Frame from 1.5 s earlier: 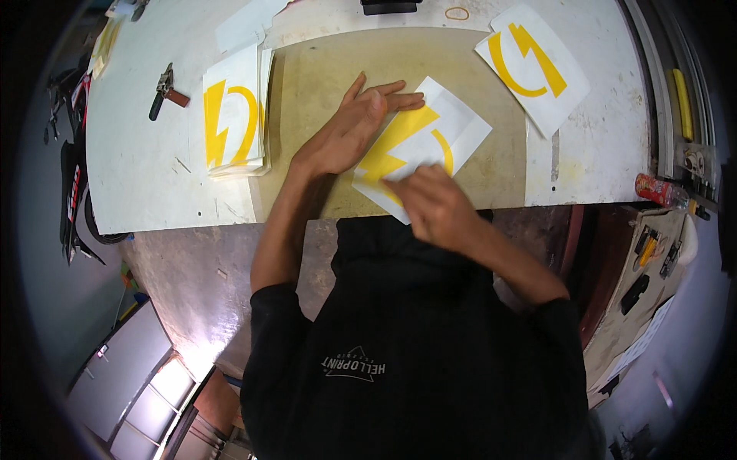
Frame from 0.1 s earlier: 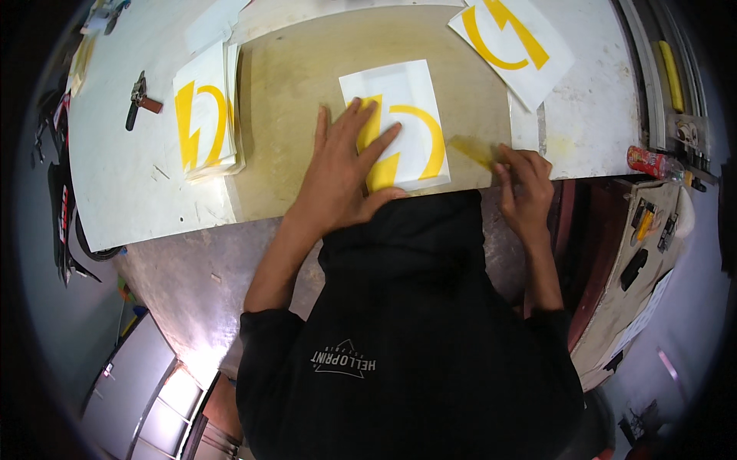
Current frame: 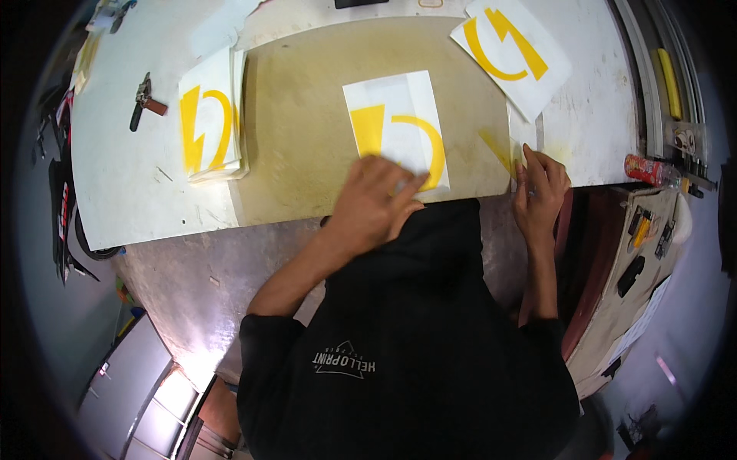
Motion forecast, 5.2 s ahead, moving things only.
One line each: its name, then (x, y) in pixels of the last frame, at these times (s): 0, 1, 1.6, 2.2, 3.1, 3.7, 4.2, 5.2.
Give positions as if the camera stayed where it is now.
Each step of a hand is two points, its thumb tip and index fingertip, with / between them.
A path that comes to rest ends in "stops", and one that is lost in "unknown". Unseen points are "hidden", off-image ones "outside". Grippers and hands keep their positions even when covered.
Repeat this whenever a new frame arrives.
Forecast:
white paper bag with yellow lightning logo: (395, 133) (216, 108) stops
white paper bag with yellow lightning logo: (511, 52) (510, 48) (457, 88) (399, 148) (400, 164) (404, 120) (396, 105) (397, 123)
translucent yellow plastic scraper: (497, 149) (511, 157) stops
left hand: (413, 207)/(424, 172) (255, 178)/(243, 153) (370, 104)/(384, 91) (319, 128)/(339, 129) (350, 158)/(348, 141) (371, 162)/(354, 102) (387, 172)/(393, 154) (351, 196)/(344, 162)
right hand: (518, 167)/(525, 146) (523, 86)/(526, 79) (471, 158)/(474, 146) (472, 130)/(474, 130) (459, 130)/(427, 134) (446, 164)/(445, 134) (441, 138)/(446, 119) (396, 197)/(395, 174)

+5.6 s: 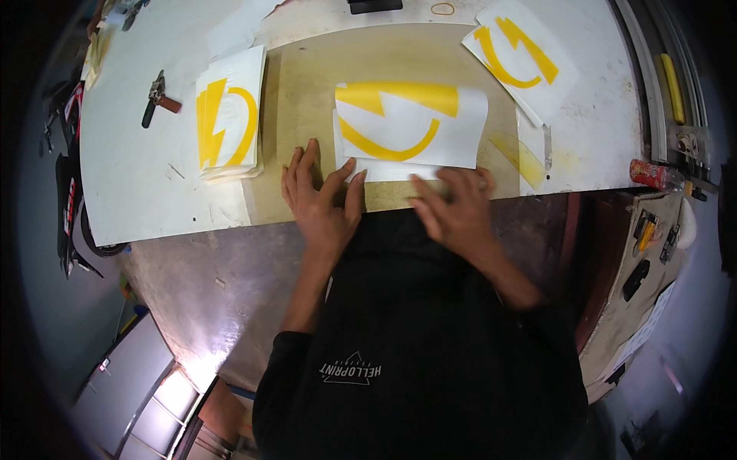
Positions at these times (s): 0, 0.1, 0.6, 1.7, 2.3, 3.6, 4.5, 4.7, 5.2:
left hand: (357, 177)/(349, 164) (357, 177)/(349, 164) (364, 174)/(366, 141) (371, 181)/(364, 89) (359, 185)/(353, 65) (358, 157)/(369, 137) (369, 185)/(374, 162) (368, 184)/(372, 163) (382, 170)/(378, 153)
right hand: (418, 203)/(418, 178) (466, 200)/(473, 176) (488, 71)/(473, 51) (380, 140)/(372, 96) (443, 119)/(460, 73) (458, 159)/(442, 139) (442, 186)/(439, 168) (443, 185)/(440, 167) (434, 178)/(437, 162)

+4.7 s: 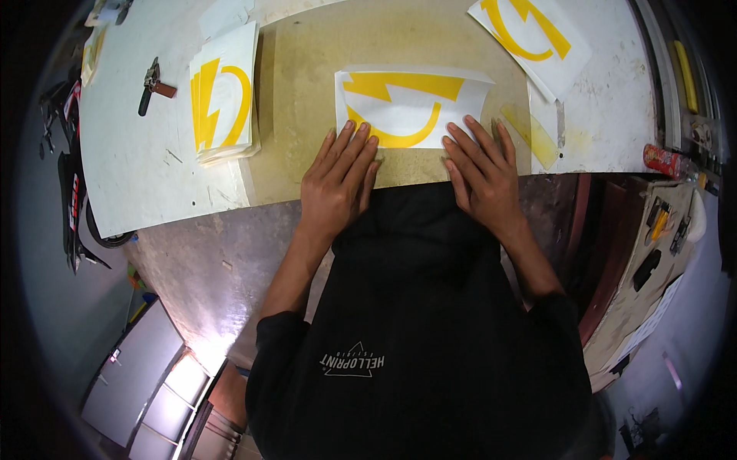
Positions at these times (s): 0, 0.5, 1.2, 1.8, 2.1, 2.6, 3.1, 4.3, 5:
white paper bag with yellow lightning logo: (408, 109) (408, 107) (408, 109) (410, 108) (405, 106) (403, 108) (411, 108) (412, 107) (419, 96)
translucent yellow plastic scraper: (530, 136) (530, 136) (530, 136) (530, 136) (530, 136) (530, 136) hidden (469, 94) (408, 53)
left hand: (371, 162)/(374, 139) (385, 147)/(380, 129) (352, 148)/(354, 131) (385, 169)/(404, 141) (395, 156)/(405, 128) (404, 140)/(382, 80) (402, 139)/(378, 83) (407, 141)/(376, 87) (366, 30)/(406, 36)
right hand: (450, 162)/(446, 143) (441, 155)/(443, 138) (438, 152)/(435, 135) (474, 152)/(475, 133) (425, 91)/(417, 70) (403, 91)/(407, 63) (501, 120)/(523, 95) (472, 126)/(476, 103) (441, 81)/(424, 64)

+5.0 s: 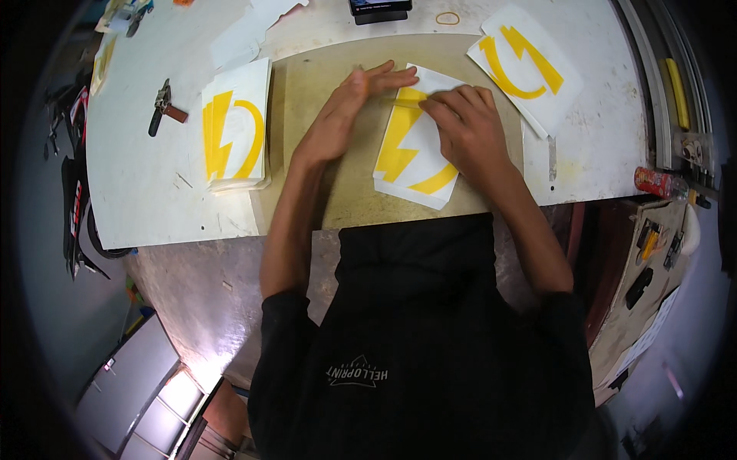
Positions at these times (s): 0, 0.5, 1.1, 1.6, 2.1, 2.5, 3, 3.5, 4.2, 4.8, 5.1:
white paper bag with yellow lightning logo: (421, 138) (430, 135) (418, 149) (420, 147) (222, 99) (236, 125) stops
white paper bag with yellow lightning logo: (524, 67) (524, 67) (524, 67) (524, 67) (524, 67) (524, 67) (529, 67) (408, 143) (392, 152) (416, 155) (426, 157)
translucent yellow plastic scraper: (412, 100) (422, 199) (431, 207) (530, 174) (537, 175) stops
left hand: (374, 76)/(410, 79) (408, 144)/(418, 104) (413, 190)/(422, 157) (430, 223)/(439, 181) (231, 155)/(232, 143) (233, 193)/(232, 168) (371, 159)/(376, 139) (352, 153)/(372, 146) (326, 147)/(353, 139) (344, 142)/(369, 149) (347, 146)/(372, 147)
right hand: (442, 122)/(426, 106) (462, 228)/(446, 204) (457, 214)/(440, 197) (542, 184)/(550, 165) (530, 169)/(545, 149) (519, 105)/(534, 83) (519, 130)/(517, 120) (470, 143)/(474, 125) (457, 135)/(458, 130) (491, 151)/(494, 153) (503, 158)/(502, 154)

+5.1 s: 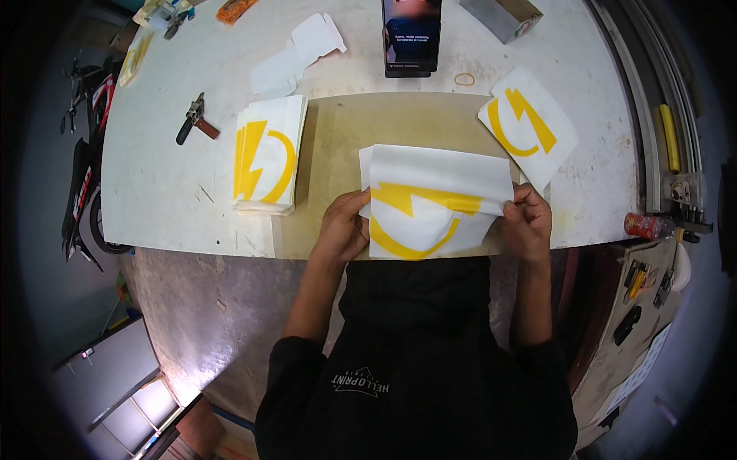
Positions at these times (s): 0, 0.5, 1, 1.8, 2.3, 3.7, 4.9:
white paper bag with yellow lightning logo: (435, 202) (427, 211) (433, 215) (429, 216) (410, 223) hidden (424, 233)
translucent yellow plastic scraper: (530, 221) (530, 221) (530, 221) (530, 221) hidden (482, 209) (549, 221)
left hand: (366, 187)/(387, 190) (386, 221)/(393, 197) (396, 229)/(400, 208) (392, 223)/(392, 201) (326, 172)/(326, 151) unknown
right hand: (502, 207)/(502, 203) (470, 232)/(464, 213) (462, 250)/(460, 206) (466, 251)/(461, 230) (480, 252)/(488, 255) (459, 248)/(480, 214) (469, 263)/(480, 249)

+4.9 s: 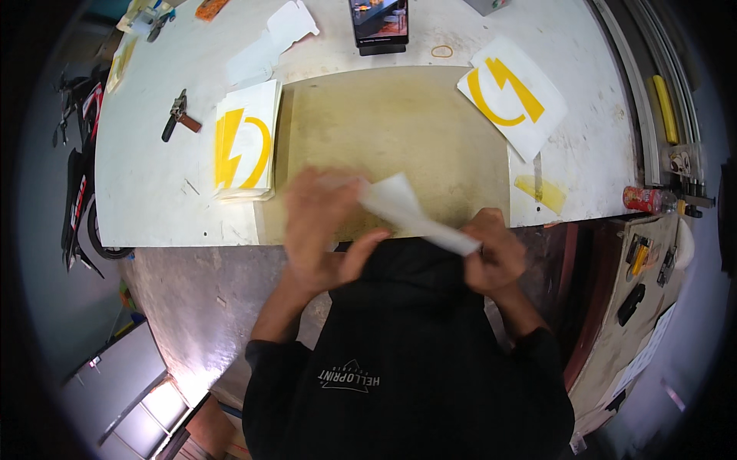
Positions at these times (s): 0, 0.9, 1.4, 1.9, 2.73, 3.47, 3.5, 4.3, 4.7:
white paper bag with yellow lightning logo: (403, 209) (416, 197) (407, 185) (407, 167) (412, 161) stops
left hand: (373, 228)/(358, 179) (342, 182)/(317, 156) (342, 169)/(376, 168) (374, 206)/(372, 153) (346, 146)/(364, 137) (395, 212)/(408, 190) (395, 215)/(409, 192) (372, 236)/(369, 202) (371, 234)/(369, 202)
right hand: (454, 239)/(465, 224) (481, 173)/(448, 170) (463, 153)/(432, 153) (447, 196)/(450, 162) (461, 188)/(455, 168) (458, 200)/(464, 182) (456, 211)/(459, 192) (390, 233)/(391, 208) (408, 242)/(418, 221)

